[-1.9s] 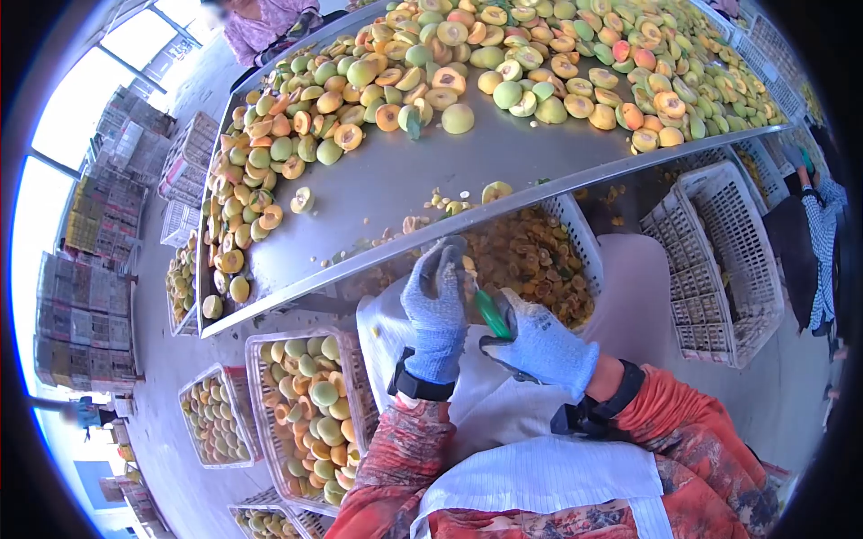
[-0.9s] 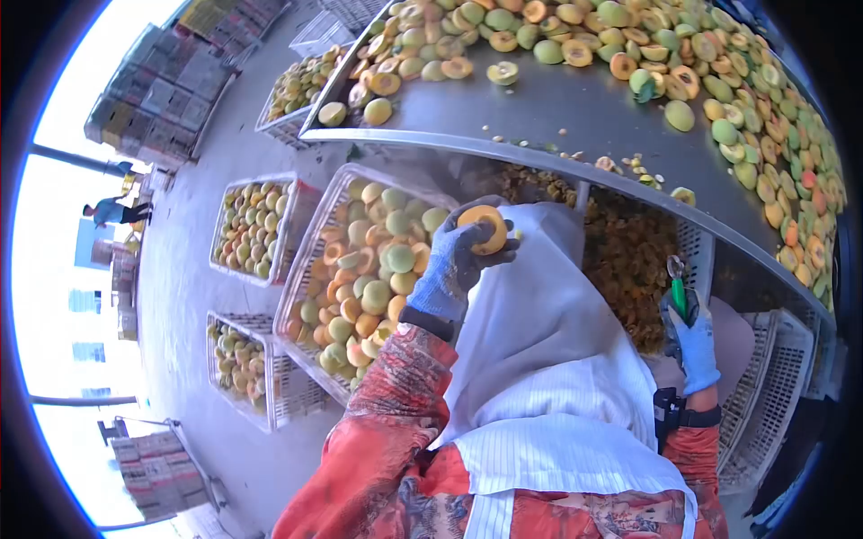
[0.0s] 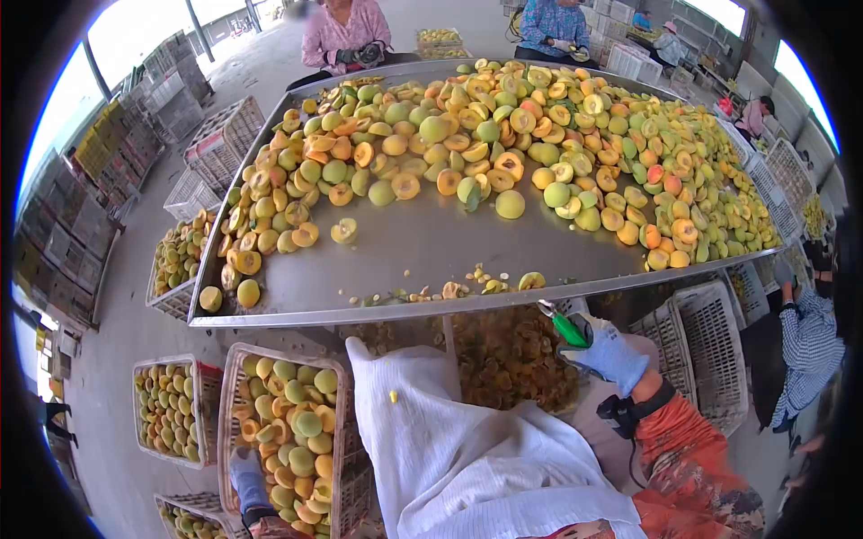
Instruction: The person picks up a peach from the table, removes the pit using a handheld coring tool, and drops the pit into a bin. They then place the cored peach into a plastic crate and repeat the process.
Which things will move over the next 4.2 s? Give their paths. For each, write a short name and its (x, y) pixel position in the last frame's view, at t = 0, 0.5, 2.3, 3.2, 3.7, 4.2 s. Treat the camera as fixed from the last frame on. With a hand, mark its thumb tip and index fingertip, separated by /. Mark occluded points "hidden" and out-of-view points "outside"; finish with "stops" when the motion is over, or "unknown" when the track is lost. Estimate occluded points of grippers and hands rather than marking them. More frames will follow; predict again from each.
green-handled coring tool: (566, 327) (562, 182) (566, 282) (506, 354) (519, 341) (525, 355)
orange peach half: hidden hidden (427, 245) (497, 341) (503, 326) (508, 324)
left hand: (255, 453)/(250, 451) (392, 142)/(373, 125) (412, 233)/(437, 224) (491, 325)/(490, 316) (494, 305)/(484, 290) (501, 299)/(496, 292)
right hand: (560, 354)/(566, 326) (565, 193)/(565, 176) (558, 294)/(552, 284) (524, 377)/(516, 340) (527, 364)/(532, 337) (525, 383)/(519, 358)

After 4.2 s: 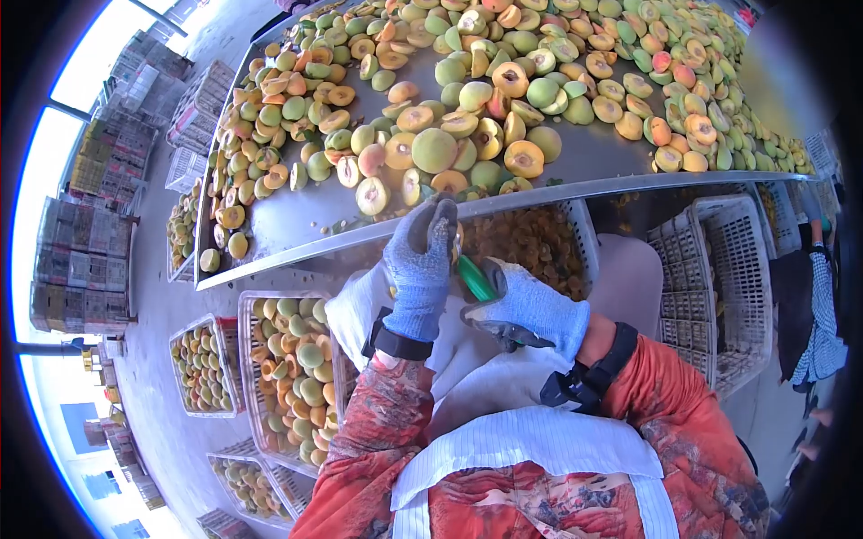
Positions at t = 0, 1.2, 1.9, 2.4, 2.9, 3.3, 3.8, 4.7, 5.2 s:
green-handled coring tool: (473, 279) (543, 258) (475, 263) (465, 270) (469, 288) (469, 286) (525, 276) (440, 304) (438, 329)
orange peach half: (454, 243) (440, 234) (337, 310) (331, 467) hidden hidden hidden hidden hidden
yellow-green peach half: (372, 195) (372, 195) (372, 195) (372, 195) (372, 195) (372, 195) (379, 197) (409, 289) (406, 310)
left hand: (440, 214)/(439, 206) (426, 221)/(433, 210) (313, 307)/(316, 286) (341, 470)/(320, 462) (338, 454)/(326, 453) (282, 365)/(275, 362) (381, 194)/(369, 184) (376, 270)/(393, 256) (416, 315)/(408, 280)
right hand: (470, 314)/(470, 281) (548, 280)/(557, 262) (469, 289)/(471, 261) (464, 288)/(460, 268) (466, 309)/(468, 292) (465, 308)/(471, 280) (517, 300)/(529, 272) (442, 333)/(457, 290) (435, 359)/(451, 327)

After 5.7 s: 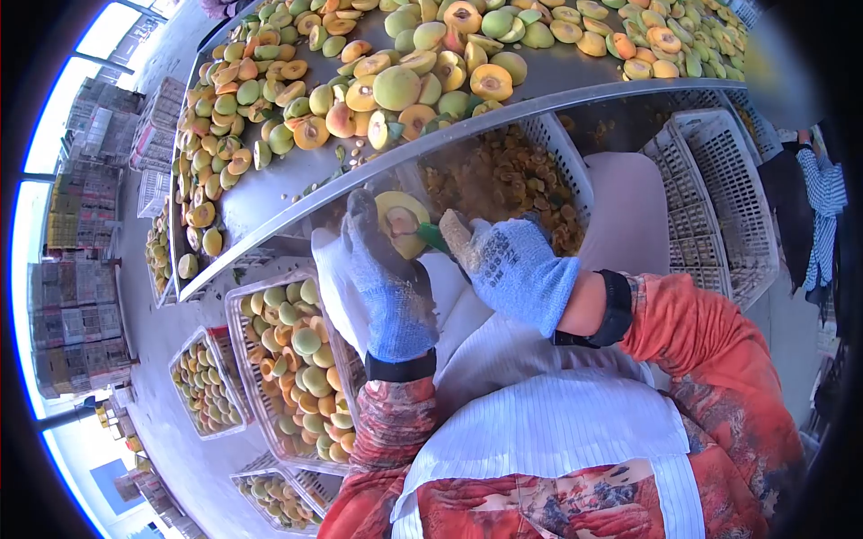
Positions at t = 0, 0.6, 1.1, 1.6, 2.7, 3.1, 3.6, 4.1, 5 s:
green-handled coring tool: (429, 234) (424, 264) (448, 246) (540, 169) (504, 201) (436, 221) (436, 236) (442, 215) (469, 180)
yellow-green peach half: (401, 224) (402, 225) (425, 207) (430, 155) (274, 225) (265, 411) (273, 408) hidden hidden
blushed orange peach half: (341, 120) (341, 120) (341, 120) (341, 120) (341, 120) (341, 120) (341, 120) (341, 120) (333, 150)
left hand: (372, 207)/(377, 189) (376, 212)/(374, 193) (397, 181)/(406, 171) (391, 126)/(431, 114) (243, 233)/(250, 214) (265, 406)/(259, 407) (280, 413)/(274, 416) (259, 389)/(257, 390) (304, 146)/(333, 129)
right hand: (473, 262)/(452, 215) (425, 308)/(425, 278) (453, 293)/(447, 274) (544, 198)/(528, 174) (507, 217)/(505, 211) (429, 226)/(442, 223) (428, 239)/(443, 238) (436, 240)/(445, 228) (472, 205)/(478, 176)

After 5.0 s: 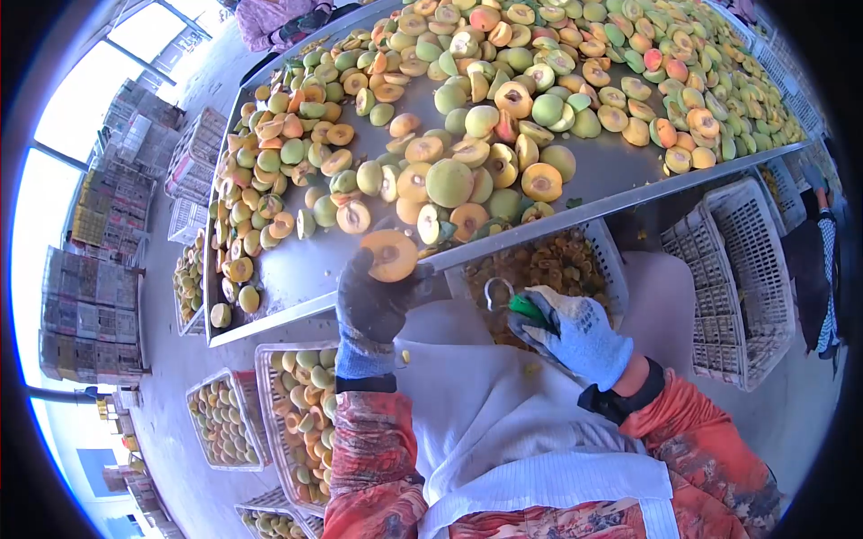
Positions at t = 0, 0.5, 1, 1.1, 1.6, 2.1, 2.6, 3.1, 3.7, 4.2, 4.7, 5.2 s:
green-handled coring tool: (520, 305) (462, 349) (500, 391) (476, 347) (501, 374) (554, 342) (581, 289) (510, 327) (391, 399) (423, 359) (509, 324) (506, 313)
blushed orange peach half: (388, 255) (442, 336) (445, 329) (446, 322) (475, 337) (520, 299) (452, 291) (469, 320) (343, 388) (325, 488) hidden hidden
orange peach half: (353, 217) (353, 217) (353, 217) (353, 217) (353, 217) (353, 217) (353, 217) (353, 217) (353, 217) (353, 217) (353, 217) (337, 252)
left hand: (362, 254)/(389, 232) (439, 330)/(425, 300) (422, 322)/(424, 297) (421, 312)/(426, 289) (463, 312)/(469, 294) (498, 266)/(517, 257) (421, 287)/(446, 261) (433, 314)/(472, 303) (333, 389)/(317, 372) (326, 489)/(315, 486) (323, 237)/(313, 234) (327, 249)/(343, 227)
right hand: (522, 331)/(529, 300) (465, 375)/(484, 355) (466, 370)/(473, 385) (469, 374)/(481, 359) (505, 408)/(489, 386) (564, 361)/(534, 353) (564, 315)/(569, 296) (506, 354)/(517, 322) (407, 408)/(378, 385) (426, 382)/(421, 352) (515, 353)/(513, 316) (511, 337)/(510, 299)

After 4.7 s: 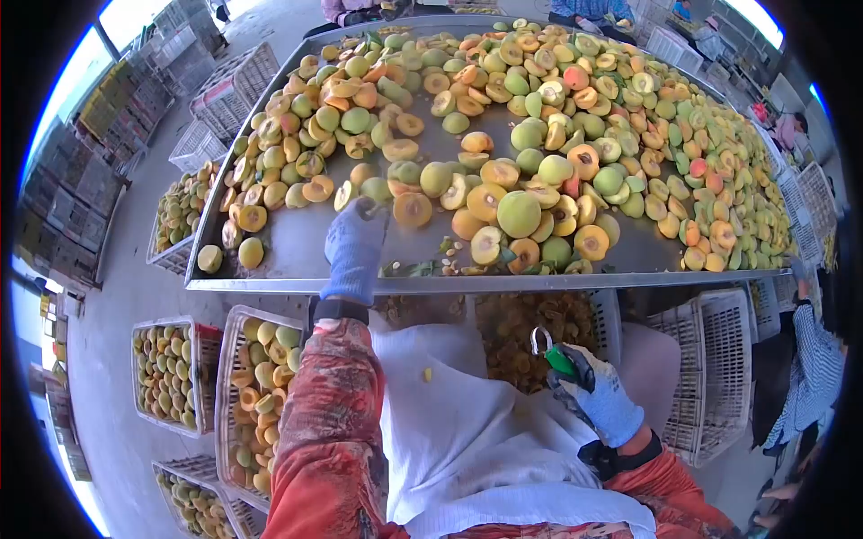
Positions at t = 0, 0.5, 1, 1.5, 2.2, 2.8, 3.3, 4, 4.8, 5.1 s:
green-handled coring tool: (556, 358) (567, 347) (519, 366) (526, 403) (502, 393) (563, 381) (604, 364) (584, 357) (468, 402) (558, 316)
orange peach half: (413, 209) (415, 240) (486, 352) (482, 355) (482, 365) (532, 342) (577, 328) (523, 318) (423, 375) (228, 399)
left hand: (381, 218)/(365, 211) (415, 233)/(427, 217) (470, 333)/(493, 314) (471, 348)/(466, 316) (469, 340)/(478, 331) (531, 312)/(535, 304) (595, 296)/(593, 297) (514, 288)/(528, 279) (407, 370)/(397, 350) (232, 390)/(228, 387)
right hand: (556, 385)/(559, 352) (567, 369)/(572, 336) (523, 395)/(536, 352) (513, 391)/(500, 396) (511, 418)/(515, 388) (563, 418)/(541, 400) (606, 388)/(585, 382) (582, 371)/(596, 343) (462, 415)/(456, 387) (544, 333)/(544, 307)

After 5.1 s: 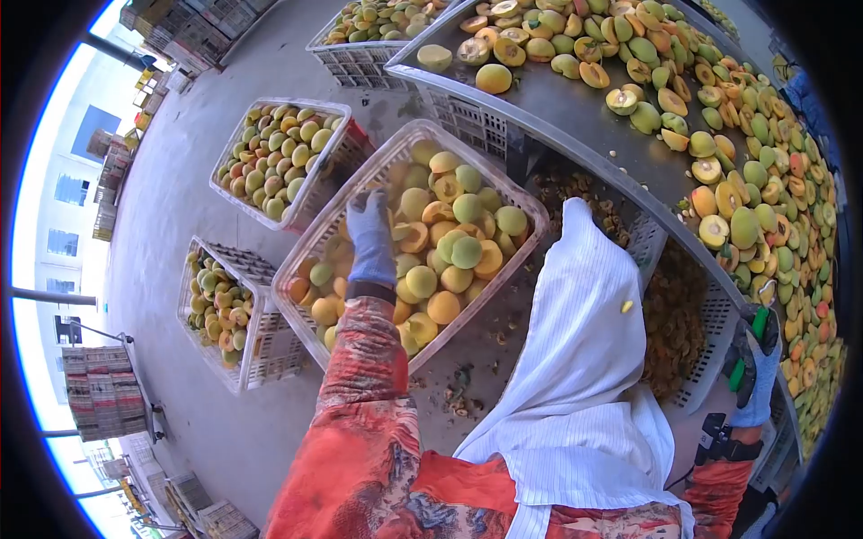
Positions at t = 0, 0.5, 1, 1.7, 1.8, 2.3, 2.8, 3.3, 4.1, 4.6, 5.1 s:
green-handled coring tool: (758, 323) (745, 352) (718, 385) (746, 342) (739, 340) (728, 356) (719, 395) (713, 357) (760, 390) (743, 356) (723, 326)
orange peach half: (728, 198) (728, 198) (731, 197) (729, 288) (730, 304) (738, 337) (725, 333) (718, 328) (752, 332) (740, 303) (723, 298)
left hand: (383, 194)/(376, 190) (404, 187)/(407, 172) (740, 202)/(724, 185) (741, 275)/(736, 263) (742, 288)/(739, 273) (740, 334)/(761, 306) (744, 312)/(736, 297) (741, 297)/(735, 288) (776, 308)/(768, 303) (757, 275)/(752, 278) (733, 266)/(730, 266)
right hand: (745, 329)/(749, 310) (736, 363)/(742, 344) (711, 389)/(725, 377) (736, 360)/(752, 339) (730, 359)/(748, 336) (719, 377)/(721, 361) (728, 372)/(701, 382) (701, 385)/(713, 364) (753, 415)/(747, 388) (733, 372)/(747, 360) (720, 361)/(742, 325)

